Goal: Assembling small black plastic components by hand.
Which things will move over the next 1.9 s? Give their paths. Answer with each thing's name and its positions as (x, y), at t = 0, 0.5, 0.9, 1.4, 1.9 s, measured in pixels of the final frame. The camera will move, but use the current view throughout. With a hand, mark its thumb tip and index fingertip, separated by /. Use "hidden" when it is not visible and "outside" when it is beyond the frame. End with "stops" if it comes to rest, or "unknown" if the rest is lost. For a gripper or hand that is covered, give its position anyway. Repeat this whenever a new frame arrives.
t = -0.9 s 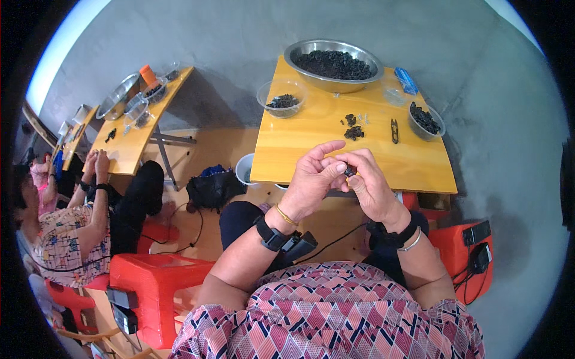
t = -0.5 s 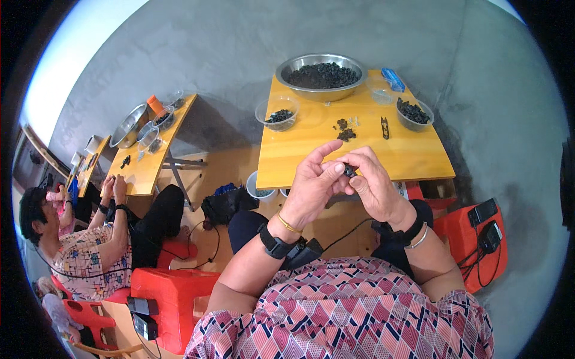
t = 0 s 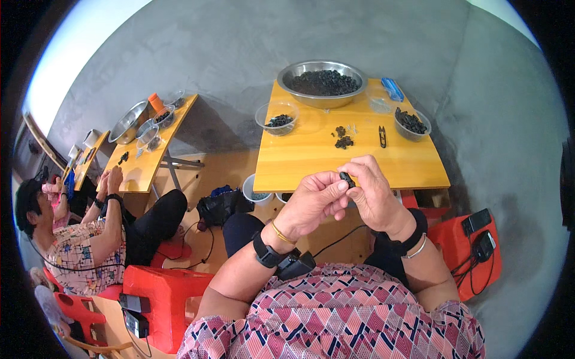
small black plastic component: (347, 180) (347, 184) (351, 191) stops
right hand: (348, 190)/(346, 169) (347, 197)/(345, 174) (346, 199)/(345, 179) (344, 201)/(340, 178) (347, 201)/(336, 179)

